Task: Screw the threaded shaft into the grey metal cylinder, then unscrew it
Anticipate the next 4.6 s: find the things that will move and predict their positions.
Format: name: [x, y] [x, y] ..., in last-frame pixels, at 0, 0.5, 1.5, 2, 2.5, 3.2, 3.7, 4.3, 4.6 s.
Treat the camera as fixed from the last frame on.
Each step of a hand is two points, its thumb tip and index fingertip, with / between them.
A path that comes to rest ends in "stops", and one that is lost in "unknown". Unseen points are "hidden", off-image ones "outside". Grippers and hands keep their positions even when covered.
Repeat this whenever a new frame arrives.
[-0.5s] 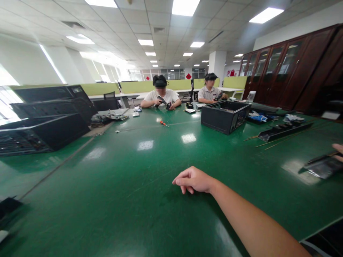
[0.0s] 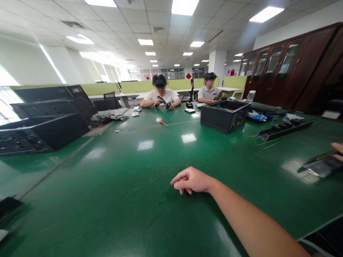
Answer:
grey metal cylinder with threaded shaft: hidden [124, 193] [172, 183] [173, 185] [174, 184] [173, 183] [172, 181] stops
right hand: [174, 188]/[171, 186] [177, 193]/[171, 183] [181, 187]/[178, 183] [177, 188]/[178, 188] [178, 187]/[179, 188] [179, 185]/[179, 186] [177, 184]/[178, 184] [179, 182]/[179, 182] [179, 181]/[180, 181]

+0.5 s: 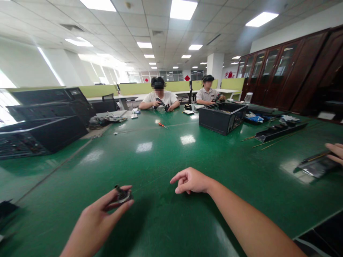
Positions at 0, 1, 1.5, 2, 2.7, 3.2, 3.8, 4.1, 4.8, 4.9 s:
grey metal cylinder with threaded shaft: [122, 196] [171, 185] [171, 187] [172, 186] [172, 185] [171, 183] [171, 182] stops
left hand: [132, 201]/[130, 189] [171, 190]/[173, 183] [172, 191]/[174, 183] [173, 191]/[175, 182] [172, 188]/[173, 180] [171, 187]/[172, 179] [170, 187]/[170, 178] stops
right hand: [175, 195]/[170, 185] [179, 189]/[177, 184] [176, 190]/[176, 190] [177, 189]/[177, 190] [178, 187]/[178, 188] [176, 186]/[176, 186] [177, 184]/[178, 184] stops

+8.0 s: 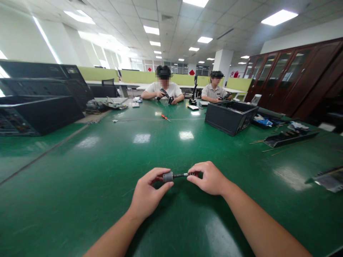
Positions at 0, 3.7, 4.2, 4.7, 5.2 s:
right hand: [188, 178]/[187, 179] [184, 197]/[178, 189] [185, 198]/[178, 188] [183, 195]/[176, 180] [184, 192]/[175, 167]

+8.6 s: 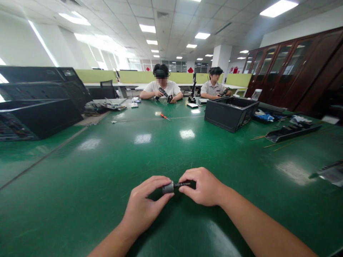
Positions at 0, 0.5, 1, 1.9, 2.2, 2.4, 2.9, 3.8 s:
grey metal cylinder with threaded shaft: [172, 187] [171, 186] [171, 185] [170, 183] [169, 182] stops
left hand: [170, 192]/[171, 185] [170, 190]/[171, 183] [169, 190]/[170, 182] [167, 189]/[167, 180] stops
right hand: [181, 190]/[178, 188] [182, 188]/[180, 187] [182, 187]/[181, 186] [184, 183]/[182, 182] [184, 183]/[183, 181] stops

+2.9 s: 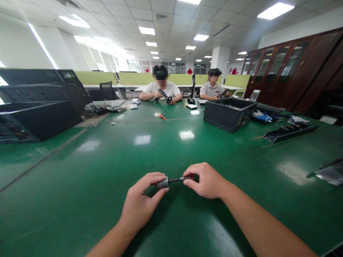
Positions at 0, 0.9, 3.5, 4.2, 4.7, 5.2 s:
right hand: [185, 183]/[184, 182] [187, 183]/[185, 182] [182, 194]/[177, 188] [181, 195]/[177, 188] [189, 183]/[186, 172] [181, 194]/[177, 180]

